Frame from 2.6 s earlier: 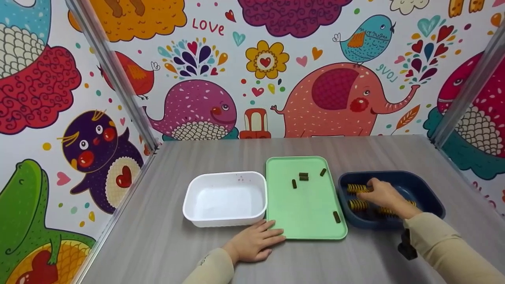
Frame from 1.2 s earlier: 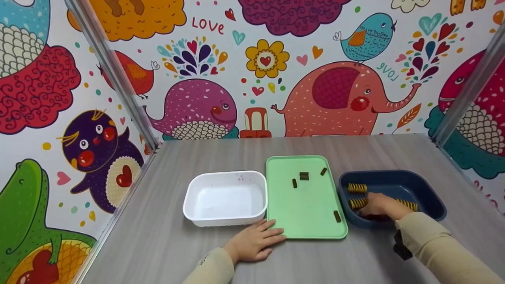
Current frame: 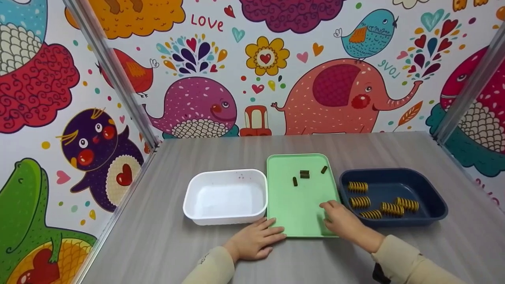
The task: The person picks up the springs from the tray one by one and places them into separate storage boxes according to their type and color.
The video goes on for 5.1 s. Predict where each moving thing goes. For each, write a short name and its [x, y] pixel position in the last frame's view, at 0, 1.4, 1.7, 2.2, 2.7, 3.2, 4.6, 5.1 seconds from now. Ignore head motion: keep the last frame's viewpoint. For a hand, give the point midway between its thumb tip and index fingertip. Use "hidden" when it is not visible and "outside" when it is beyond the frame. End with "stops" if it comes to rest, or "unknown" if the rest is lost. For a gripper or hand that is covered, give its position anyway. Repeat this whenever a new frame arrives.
small brown spring: [338, 215] [338, 215] [338, 215] [338, 215] [338, 215] [338, 215] [300, 229] [300, 222]
left hand: [279, 245] [279, 246] [279, 245] [289, 235] [322, 223] [327, 223] [301, 232] [300, 231]
right hand: [322, 216] [325, 251] [327, 254] stops

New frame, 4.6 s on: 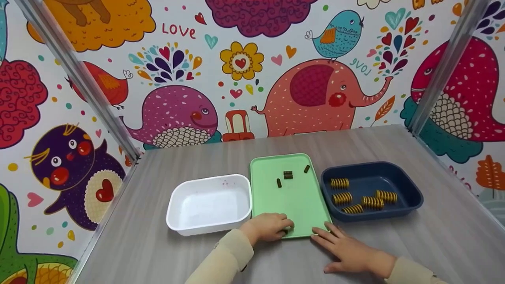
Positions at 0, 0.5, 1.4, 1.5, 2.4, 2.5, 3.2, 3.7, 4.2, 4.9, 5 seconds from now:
small brown spring: [286, 230] [285, 224] [283, 211] [282, 209] [248, 187] [244, 187] [230, 191] [226, 203] [223, 213] stops
left hand: [287, 233] [286, 232] [282, 214] [280, 211] [248, 190] [245, 189] [229, 195] [224, 209] [222, 219] stops

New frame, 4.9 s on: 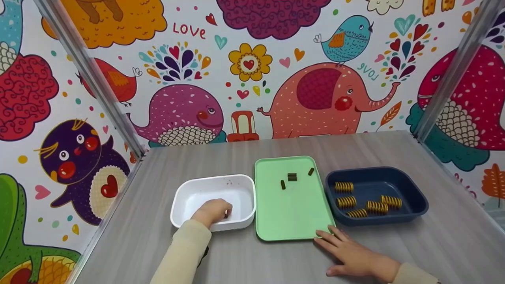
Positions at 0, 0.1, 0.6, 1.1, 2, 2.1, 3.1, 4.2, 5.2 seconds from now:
light green tray: [294, 197] [294, 197] [294, 197] [294, 197] [294, 197] [294, 197] [294, 197] [296, 206] [299, 219]
left hand: [225, 219] [226, 218] [232, 201] [247, 190] [279, 193] [278, 194] [275, 196] [275, 197] [278, 200]
right hand: [319, 258] [319, 258] [319, 258] [317, 253] [316, 251] [316, 250] [316, 251] [321, 260] [325, 269]

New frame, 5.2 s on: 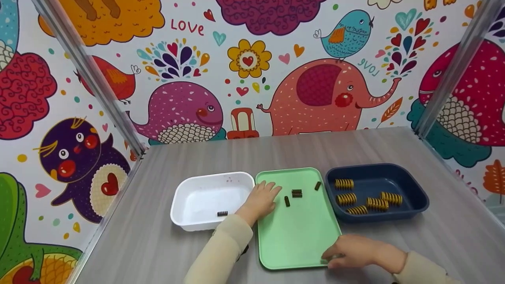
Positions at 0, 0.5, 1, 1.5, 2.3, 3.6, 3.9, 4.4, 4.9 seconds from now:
small brown spring: [286, 201] [286, 201] [286, 201] [274, 193] [259, 184] hidden hidden [211, 216] [210, 217]
left hand: [278, 197] [284, 202] [287, 210] [280, 211] [263, 187] [211, 207] [209, 213] [208, 214] [220, 197]
right hand: [325, 265] [317, 244] stops

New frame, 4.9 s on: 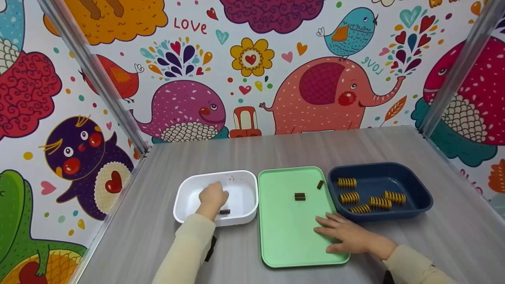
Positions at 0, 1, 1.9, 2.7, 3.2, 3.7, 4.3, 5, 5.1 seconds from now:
small brown spring: [300, 195] [300, 195] [300, 195] [302, 202] [302, 205] [302, 205] [304, 206] [295, 195] [292, 192]
small brown spring: [300, 199] [300, 199] hidden [303, 208] [304, 210] [300, 206] stops
left hand: [223, 195] [289, 194] [304, 209] [300, 208] [303, 213] [301, 216] [300, 209] [292, 198] [290, 196]

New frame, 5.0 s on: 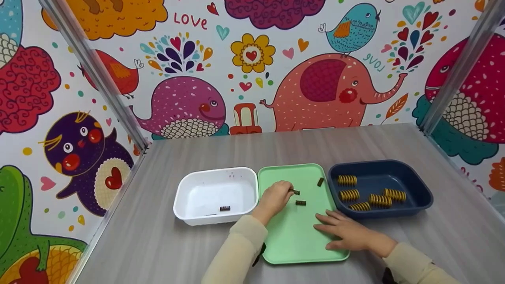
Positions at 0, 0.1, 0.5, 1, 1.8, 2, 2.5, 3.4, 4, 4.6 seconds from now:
small brown spring: [295, 192] [292, 189] [279, 182] [258, 178] [230, 188] [226, 193] [217, 203] [216, 209] stops
left hand: [292, 196] [290, 194] [276, 186] [256, 182] [227, 193] [223, 198] [214, 207] [212, 205] [245, 187] [295, 204]

